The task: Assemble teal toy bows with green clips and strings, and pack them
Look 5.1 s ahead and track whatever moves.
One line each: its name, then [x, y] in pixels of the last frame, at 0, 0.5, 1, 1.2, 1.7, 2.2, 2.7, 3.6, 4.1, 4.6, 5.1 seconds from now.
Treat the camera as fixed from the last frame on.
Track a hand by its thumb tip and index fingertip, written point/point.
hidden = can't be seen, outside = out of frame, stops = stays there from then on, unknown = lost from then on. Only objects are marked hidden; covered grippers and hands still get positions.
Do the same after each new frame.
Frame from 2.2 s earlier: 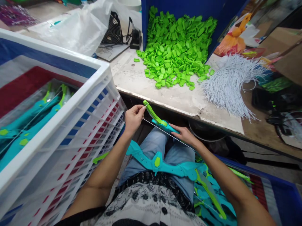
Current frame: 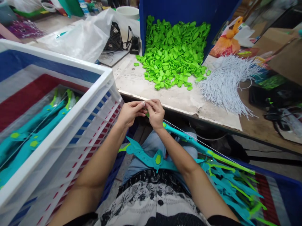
teal toy bow with green tips and string: [158, 161] [158, 161] [158, 161] [158, 161] [158, 161] [158, 163] [158, 162] [160, 161] [162, 164] [174, 176] [166, 179]
left hand: [146, 104]/[146, 105] [142, 104]/[144, 105] [150, 106]/[149, 107] [150, 110]/[151, 108] [144, 121]/[146, 117] [174, 174]/[177, 164] [172, 171]/[175, 164] [193, 210]/[183, 213] [126, 182]/[121, 201] [147, 182]/[147, 185] [147, 188]/[148, 191]
right hand: [147, 103]/[144, 102] [144, 104]/[141, 103] [150, 104]/[148, 106] [151, 107]/[149, 109] [171, 149]/[168, 151] [214, 197]/[212, 188] [225, 192]/[225, 185] [216, 200]/[214, 185] [217, 204]/[215, 191] outside/[232, 224] [138, 162]/[134, 149]

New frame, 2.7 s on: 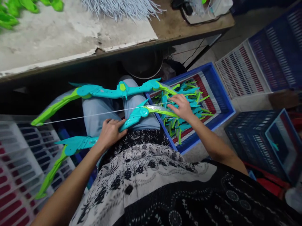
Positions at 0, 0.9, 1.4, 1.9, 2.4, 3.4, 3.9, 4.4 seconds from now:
teal toy bow with green tips and string: [112, 133] [110, 132] [109, 135] [126, 133] [113, 144] [111, 139] [111, 138] [105, 144]
left hand: [126, 129]/[128, 121] [137, 146]/[136, 153] outside [58, 182]/[67, 181] [61, 187]/[70, 184] outside outside outside
right hand: [166, 107]/[166, 102] [166, 117]/[163, 108] [166, 119]/[165, 111] [180, 123]/[180, 120] [76, 159]/[56, 154] [51, 155]/[43, 149] [51, 156]/[42, 149] outside

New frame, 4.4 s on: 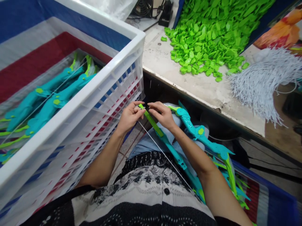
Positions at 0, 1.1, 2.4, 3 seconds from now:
teal toy bow with green tips and string: [179, 159] [179, 151] [184, 158] [184, 161]
left hand: [146, 110]/[144, 104] [156, 96]/[153, 96] [156, 102]/[152, 101] [153, 109]/[153, 111]
right hand: [150, 111]/[146, 106] [149, 109]/[148, 111] [155, 99]/[153, 102] [153, 108]/[151, 110]

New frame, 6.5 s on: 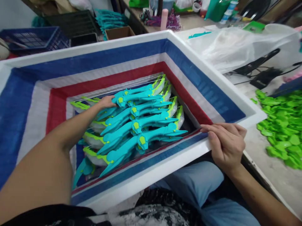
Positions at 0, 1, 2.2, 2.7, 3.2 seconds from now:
teal toy bow with green tips and string: [121, 99] [124, 87] [126, 89] [129, 88] [128, 86]
left hand: [119, 107]/[117, 101] [122, 88]/[120, 84] [130, 88]/[126, 86] [128, 87]/[122, 89] [135, 88]/[126, 82]

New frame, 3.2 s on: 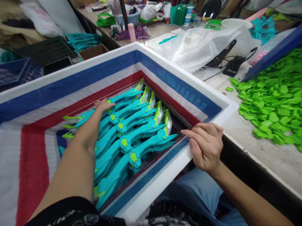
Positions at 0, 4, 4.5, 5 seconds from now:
right hand: [192, 139]/[182, 133] outside unknown

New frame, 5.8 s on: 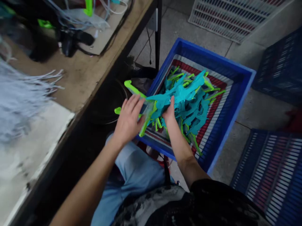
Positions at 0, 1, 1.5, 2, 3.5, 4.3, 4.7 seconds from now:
bunch of unstrung teal bows: [169, 104] [122, 216] [128, 206] [128, 201] stops
unstrung teal bow with green tips: hidden [109, 222] [73, 202] [73, 206] [77, 204] [80, 202] [76, 208]
small green clip: hidden hidden hidden hidden outside [6, 196] outside
left hand: [144, 115]/[145, 100] outside/[101, 210] [75, 216]/[73, 197] [75, 209]/[65, 196] [73, 208]/[69, 192] [67, 210]/[73, 188] [61, 212]/[76, 193]

